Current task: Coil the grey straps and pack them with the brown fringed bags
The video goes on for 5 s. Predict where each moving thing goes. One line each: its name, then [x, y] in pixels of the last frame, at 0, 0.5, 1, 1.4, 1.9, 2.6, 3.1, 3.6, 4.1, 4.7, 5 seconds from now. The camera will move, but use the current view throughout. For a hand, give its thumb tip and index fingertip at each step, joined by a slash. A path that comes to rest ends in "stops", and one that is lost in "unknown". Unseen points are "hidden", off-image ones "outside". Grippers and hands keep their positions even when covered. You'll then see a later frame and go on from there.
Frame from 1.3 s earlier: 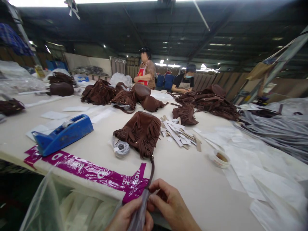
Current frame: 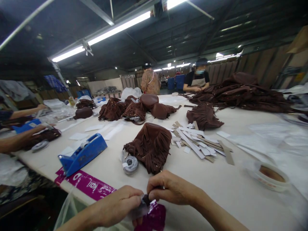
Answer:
strap in grey translucent sleeve: [142, 205] [144, 210] [145, 220] [147, 219] [159, 227] [163, 229] [167, 219] [165, 211] [163, 210] [146, 187] [153, 187]
left hand: [147, 199]/[140, 220] [156, 197]/[152, 216] [153, 202]/[147, 202] [157, 197]/[150, 201] [166, 212]/[158, 209] [166, 221]/[163, 207] [165, 199]/[163, 202] [162, 189]/[159, 191] [165, 208]/[163, 210] [147, 185]/[150, 195] unknown
right hand: [150, 198]/[148, 203] [153, 202]/[151, 198] [158, 202]/[153, 205] [158, 201]/[152, 197] [172, 218]/[170, 220] [172, 207]/[174, 215] [171, 198]/[174, 205] [169, 179]/[169, 182] [163, 171]/[164, 175] [160, 164]/[159, 172] [158, 163]/[161, 170]

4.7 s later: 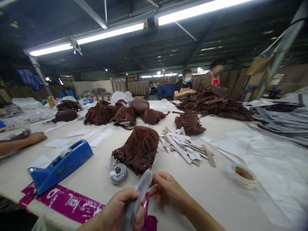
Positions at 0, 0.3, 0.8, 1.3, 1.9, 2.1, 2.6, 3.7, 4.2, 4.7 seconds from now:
strap in grey translucent sleeve: [137, 199] [144, 197] [154, 204] [186, 188] [185, 177] [186, 179] [190, 180] [202, 203] [198, 208] [190, 168]
right hand: [152, 172]/[150, 181] [149, 171]/[152, 178] [157, 177]/[159, 187] [180, 196]/[177, 180] [181, 179]/[182, 186] [181, 180]/[182, 185] [186, 182]/[185, 188] [193, 195]/[195, 205] outside [206, 177]/[190, 176]

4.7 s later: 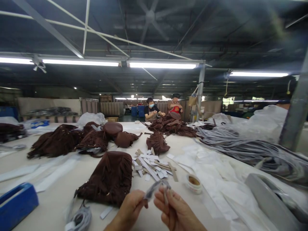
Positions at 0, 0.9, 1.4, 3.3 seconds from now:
strap in grey translucent sleeve: [156, 187] [141, 184] [133, 183] outside
brown fringed bag: [108, 178] [108, 178] [109, 177] [114, 183]

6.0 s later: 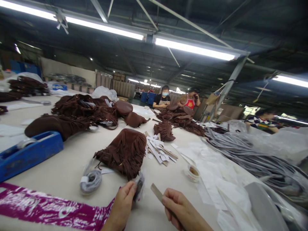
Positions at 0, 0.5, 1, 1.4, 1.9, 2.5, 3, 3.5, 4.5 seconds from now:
strap in grey translucent sleeve: hidden [139, 189] [137, 190] [137, 186] [137, 186] [135, 185] [135, 186] [136, 186] [130, 193]
white and brown cardboard strip: [159, 194] [148, 199] [142, 205] [134, 182] [129, 181] [129, 179] [135, 193] [138, 200] [132, 190]
right hand: [160, 198]/[164, 206] [146, 197]/[150, 208] [135, 196]/[133, 199] [134, 191]/[132, 191] [131, 190]/[137, 184] [130, 187]/[135, 179] [134, 192]/[135, 181] [144, 226]/[138, 202] [134, 195]/[132, 193]

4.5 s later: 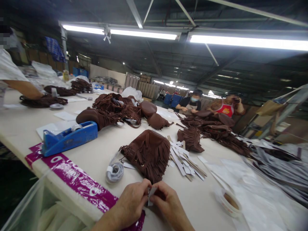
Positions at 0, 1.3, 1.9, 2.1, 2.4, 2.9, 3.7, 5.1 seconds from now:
left hand: [146, 198]/[151, 195] [146, 196]/[148, 193] [146, 195]/[147, 198] [146, 197]/[148, 198] [147, 196]/[146, 198] [146, 194]/[146, 196] [147, 189]/[147, 197] unknown
right hand: [153, 199]/[151, 196] [156, 187]/[151, 190] [155, 195]/[153, 194] [155, 190]/[152, 194] [155, 188]/[153, 194] [154, 188]/[152, 194] [156, 204]/[147, 193] outside

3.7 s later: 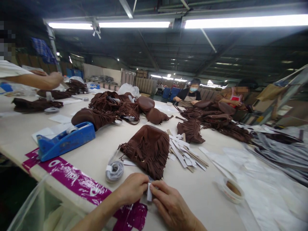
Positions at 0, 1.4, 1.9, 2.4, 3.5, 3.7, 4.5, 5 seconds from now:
strap in grey translucent sleeve: [149, 191] hidden hidden [184, 185] [180, 182] stops
white and brown cardboard strip: [150, 192] hidden hidden [183, 187] [178, 183] stops
piece of clear tape: hidden hidden outside hidden [182, 189] [184, 192] [180, 186] [179, 187]
right hand: [156, 200]/[146, 189] outside outside unknown

